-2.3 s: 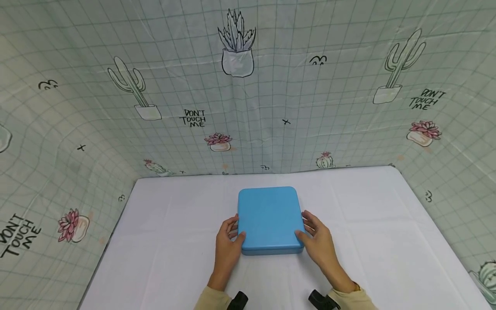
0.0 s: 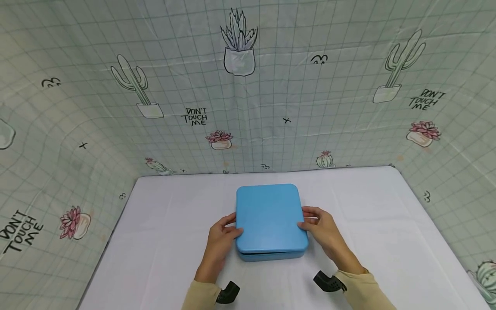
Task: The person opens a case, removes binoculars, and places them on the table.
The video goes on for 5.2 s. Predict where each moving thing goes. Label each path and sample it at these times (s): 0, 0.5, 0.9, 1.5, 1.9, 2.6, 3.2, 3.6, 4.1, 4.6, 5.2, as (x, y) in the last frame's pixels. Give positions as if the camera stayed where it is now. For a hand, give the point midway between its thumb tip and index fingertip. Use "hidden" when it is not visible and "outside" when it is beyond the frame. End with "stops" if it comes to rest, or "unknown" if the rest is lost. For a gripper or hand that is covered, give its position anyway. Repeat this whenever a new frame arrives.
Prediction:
blue square case lid: (270, 218) (256, 217) (238, 218) (207, 224) (192, 225) (183, 229) (185, 232) stops
left hand: (242, 219) (226, 219) (208, 223) (178, 228) (165, 229) (157, 231) (160, 234) (160, 234) (161, 233) (178, 220) (224, 221)
right hand: (301, 214) (289, 212) (271, 212) (241, 218) (227, 219) (218, 226) (219, 230) (217, 231) (216, 233) (220, 222) (258, 216)

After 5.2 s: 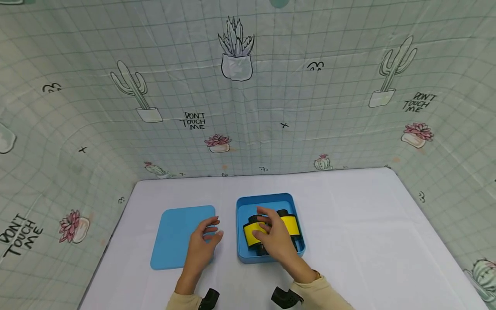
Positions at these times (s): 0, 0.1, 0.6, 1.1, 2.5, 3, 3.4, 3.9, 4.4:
yellow and black binoculars: (272, 232) (272, 232) (272, 232) (272, 232) (272, 232) (271, 233) (271, 231) (271, 224) (278, 219)
left hand: (223, 223) (228, 225) (242, 237) (250, 242) stops
right hand: (257, 218) (261, 218) (266, 222) (266, 229) (267, 231) (269, 234) (268, 232) (268, 224) (275, 219)

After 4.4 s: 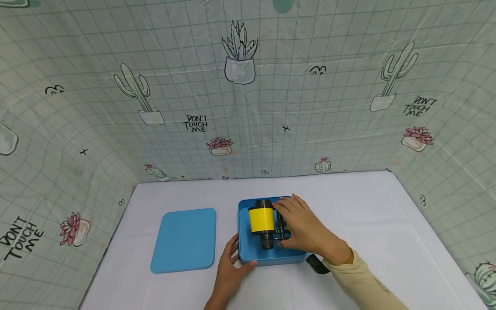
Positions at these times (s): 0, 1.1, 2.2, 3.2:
yellow and black binoculars: (280, 222) (337, 207) (356, 207) (356, 208)
left hand: (250, 243) (250, 241) (253, 235) (254, 234)
right hand: (276, 222) (333, 207) (352, 207) (351, 208)

